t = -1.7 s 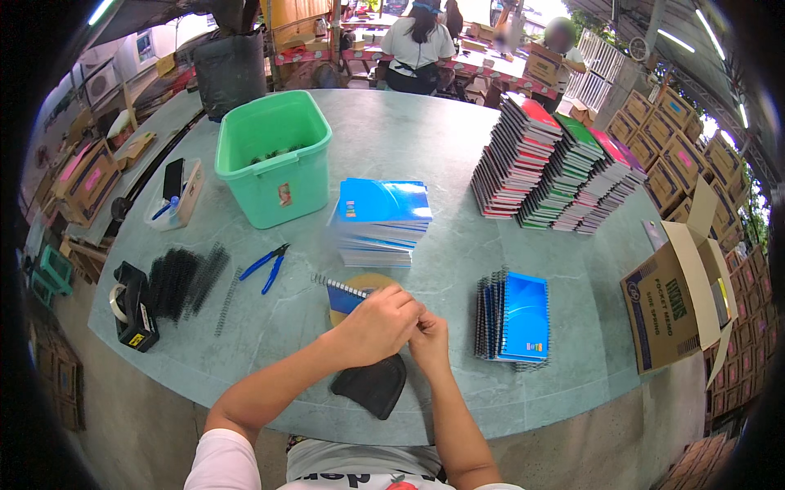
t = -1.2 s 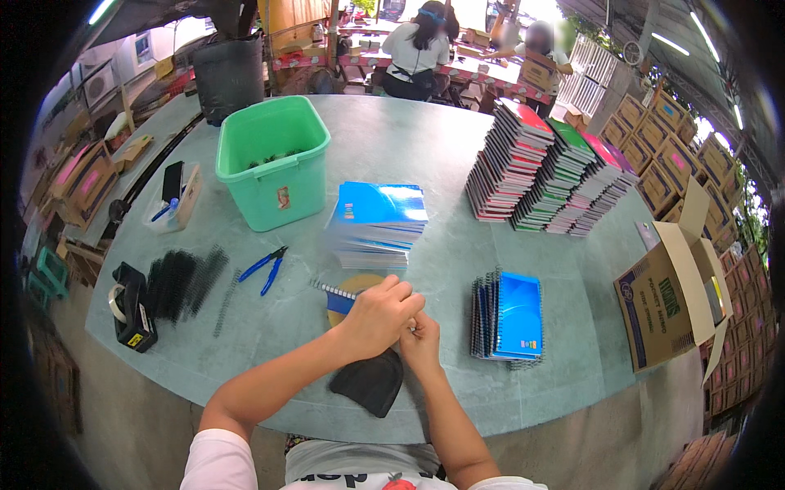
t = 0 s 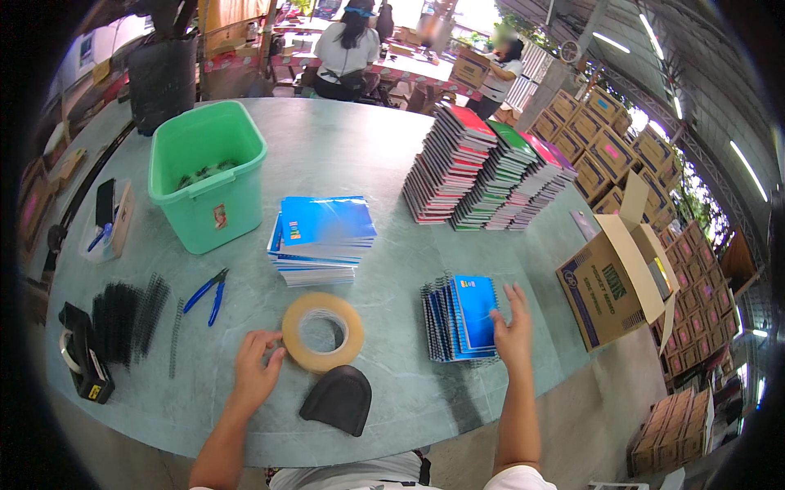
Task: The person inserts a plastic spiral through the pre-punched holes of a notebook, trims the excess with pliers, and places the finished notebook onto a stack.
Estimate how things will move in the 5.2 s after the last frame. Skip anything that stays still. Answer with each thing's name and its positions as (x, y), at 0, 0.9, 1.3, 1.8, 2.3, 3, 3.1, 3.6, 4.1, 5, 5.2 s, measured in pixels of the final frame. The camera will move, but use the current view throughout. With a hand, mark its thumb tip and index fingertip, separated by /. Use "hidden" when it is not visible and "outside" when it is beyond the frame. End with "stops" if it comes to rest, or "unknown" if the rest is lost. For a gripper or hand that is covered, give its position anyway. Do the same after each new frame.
blue notebook: (328, 219) (327, 223) (317, 324) (323, 341) (323, 323) (326, 335) (327, 334) (323, 332) (325, 334) (328, 333) (337, 335)
black spiral coil: (175, 338) (175, 338) (175, 338) (175, 338) (207, 337) (262, 332) (241, 339) (245, 336) (255, 331) (274, 322) (269, 325)
black rounded rubber pad: (337, 399) (337, 399) (337, 399) (337, 399) (337, 399) (337, 399) (337, 399) (345, 400) (262, 338) (316, 371) (315, 348)
left hand: (279, 353)/(279, 343) (284, 350)/(282, 342) (292, 330)/(291, 311) (265, 344)/(260, 323) (235, 327)/(234, 320) (270, 339)/(263, 341) (270, 337)/(262, 329) (345, 408)/(334, 378) (266, 354)/(266, 329) (305, 348)/(314, 334) (305, 336)/(311, 320)
right hand: (500, 306)/(510, 287) (315, 254)/(297, 232) (356, 339)/(352, 321) (333, 346)/(329, 333) (333, 329)/(329, 312) (335, 339)/(329, 327) (335, 339)/(330, 325) (333, 337)/(328, 322) (334, 339)/(328, 327) stops

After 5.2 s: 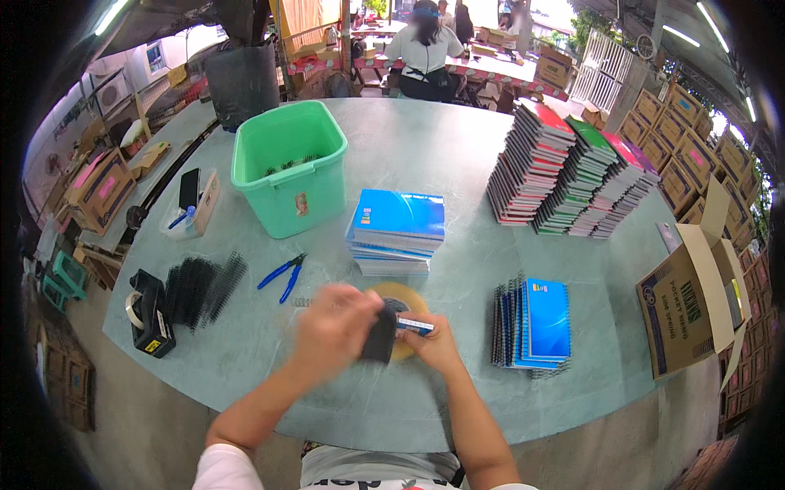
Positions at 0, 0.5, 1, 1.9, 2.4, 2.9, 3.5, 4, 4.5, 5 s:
blue notebook: (402, 325) (409, 324) (407, 326) (370, 317) (429, 320) (544, 317) stops
blue notebook: (401, 213) (401, 213) (401, 213) (401, 213) (401, 213) (401, 213) (401, 213) (382, 231) (400, 326) (382, 326)
black spiral coil: (337, 307) (355, 313) (374, 315) (370, 310) (436, 320) (524, 316) hidden hidden hidden hidden
black rounded rubber pad: (375, 333) (392, 355) (374, 393) stops
left hand: (368, 321)/(375, 306) (391, 334)/(396, 318) (400, 329)/(407, 311) (422, 341)/(426, 327) (413, 316)/(412, 295) (377, 326)/(373, 313) (338, 333)/(333, 328) (340, 336)/(338, 330) (367, 323)/(371, 314) (234, 291)/(227, 280)
right hand: (396, 332)/(391, 317) (396, 330)/(390, 314) (406, 329)/(402, 317) (413, 334)/(407, 326) (452, 337)/(443, 307) (515, 356)/(544, 318) (419, 250)/(435, 198) (385, 255)/(370, 228) (404, 335)/(407, 324) (387, 333)/(384, 317)

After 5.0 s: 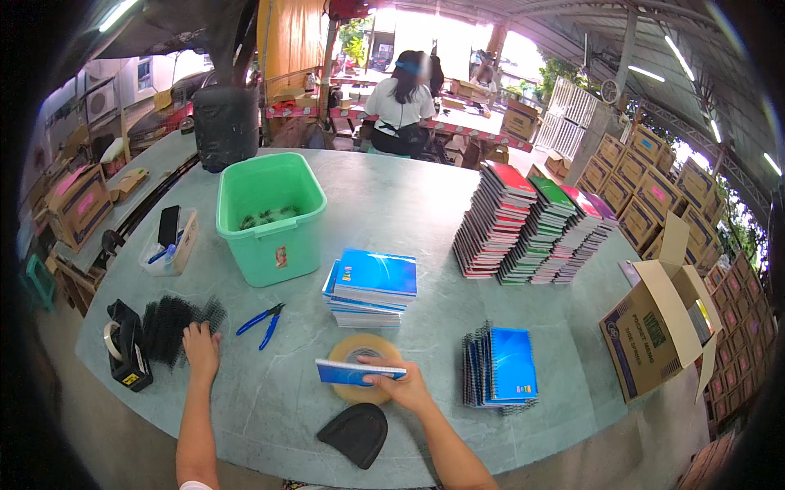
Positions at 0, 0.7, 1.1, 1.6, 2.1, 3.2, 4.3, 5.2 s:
blue notebook: (361, 374) (371, 369) (371, 369) (371, 370) (372, 370) (372, 367) (376, 371) (393, 376)
black spiral coil: hidden (312, 364) (314, 361) (315, 357) (305, 359) (295, 337) (335, 353) (350, 359)
black rounded rubber pad: (355, 434) (355, 434) (355, 434) (355, 434) (355, 434) (362, 434) (338, 383) (356, 361)
left hand: (215, 335)/(208, 323) (316, 370)/(316, 359) (322, 363)/(323, 361) (323, 360)/(322, 350) (320, 362)/(318, 357) (369, 426)/(374, 406) (332, 376)/(340, 358) (361, 360)/(363, 340)

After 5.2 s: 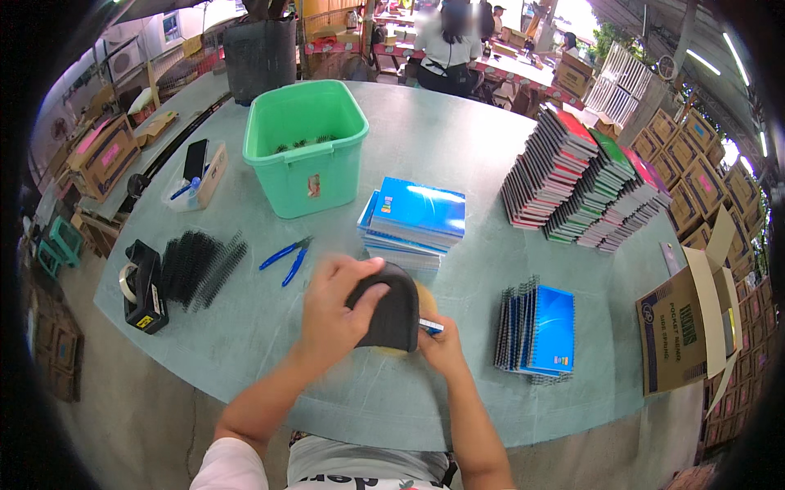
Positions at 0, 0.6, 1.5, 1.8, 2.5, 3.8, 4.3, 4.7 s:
blue notebook: (423, 325) (399, 319) (393, 317) (392, 313) (385, 311) (488, 310) (556, 326) (558, 329)
black spiral coil: (377, 303) (390, 310) (387, 305) (386, 305) (382, 304) (519, 315) (575, 330) hidden
black rounded rubber pad: (385, 307) (375, 408) stops
left hand: (390, 306)/(396, 282) (389, 320)/(392, 300) (422, 331)/(427, 314) (425, 334)/(435, 320) (430, 341)/(436, 325) (444, 382)/(455, 358) (336, 314)/(336, 310) (337, 313)/(336, 311)
right hand: (405, 329)/(403, 315) (416, 327)/(416, 304) (422, 331)/(424, 321) (424, 333)/(427, 321) (419, 333)/(424, 325) (494, 316)/(515, 285) (568, 330)/(574, 315) (437, 243)/(443, 205)

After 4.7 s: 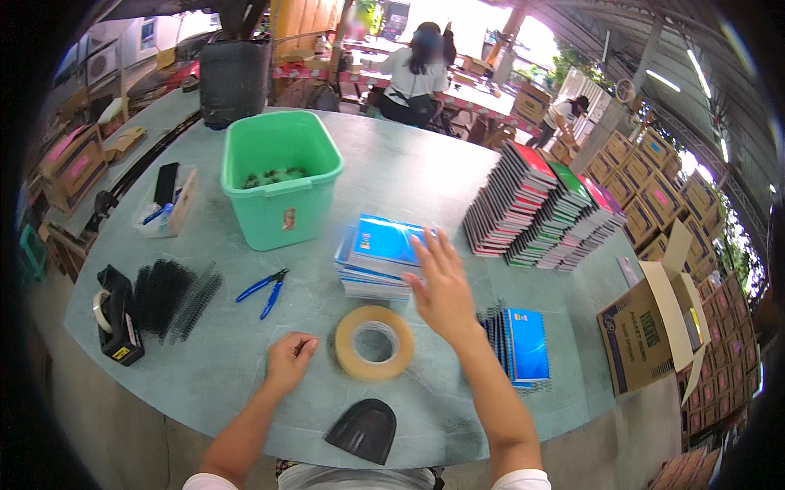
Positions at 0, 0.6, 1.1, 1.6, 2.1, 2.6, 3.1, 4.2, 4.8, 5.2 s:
blue notebook: (394, 241) (361, 305) (382, 353) (379, 343) (383, 341) (382, 344) (383, 353) stops
black spiral coil: hidden hidden hidden (201, 312) (318, 332) (313, 336) (313, 335) (314, 315) (323, 324) (330, 329)
black rounded rubber pad: (363, 430) (363, 430) (363, 430) (363, 430) (363, 430) (363, 430) (363, 430) (363, 430) (333, 332) (368, 378)
left hand: (314, 344)/(313, 342) (333, 331)/(337, 324) (354, 363)/(355, 347) (219, 313)/(212, 309) (320, 348)/(316, 335) (325, 345)/(322, 333) (332, 337)/(330, 327) (364, 399)/(354, 380) (321, 329)/(321, 310) (354, 356)/(369, 341)
right hand: (412, 275)/(417, 240) (364, 320)/(367, 292) (385, 360)/(386, 347) (386, 352)/(389, 337) (392, 347)/(392, 331) (390, 348)/(389, 333) (390, 357)/(388, 342) (387, 351)/(385, 335) (389, 354)/(386, 339) (383, 355)/(382, 338)

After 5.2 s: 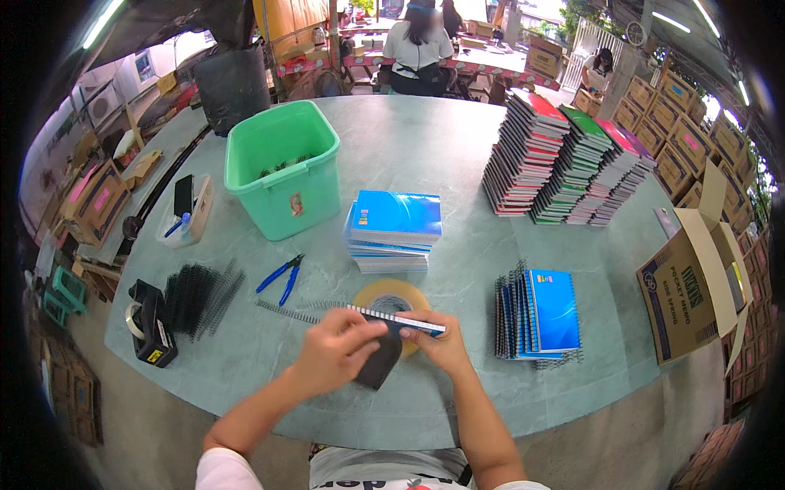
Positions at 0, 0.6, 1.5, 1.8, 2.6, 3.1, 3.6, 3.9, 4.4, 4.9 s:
blue notebook: (399, 323) (411, 327) (393, 323) (397, 323) (377, 316) (529, 286) (550, 310) (545, 303) (551, 311) (551, 311)
blue notebook: (397, 212) (397, 212) (397, 212) (397, 212) (397, 212) (397, 212) (397, 212) (397, 212) (404, 212) (381, 290)
black spiral coil: (343, 307) (357, 312) (379, 318) (383, 316) (372, 309) (513, 295) (529, 313) (524, 306) hidden hidden
black spiral coil: (288, 312) (288, 312) (288, 312) (288, 312) (288, 312) (288, 312) (288, 312) (287, 311) (277, 347) (330, 359)
black rounded rubber pad: (377, 355) (373, 311) (383, 400) stops
left hand: (364, 333)/(375, 316) (360, 298)/(358, 273) (379, 329)/(377, 315) (392, 325)/(387, 308) (424, 337)/(427, 324) (365, 299)/(358, 271) (327, 323)/(327, 311) (316, 329)/(316, 318) (319, 324)/(315, 316) (352, 313)/(352, 303)
right hand: (400, 331)/(398, 313) (402, 336)/(395, 319) (405, 328)/(400, 315) (404, 329)/(401, 311) (415, 333)/(411, 318) (538, 330)/(540, 303) (532, 363)/(542, 334) (519, 322)/(566, 282) (377, 235)/(370, 203) (403, 292)/(408, 271)

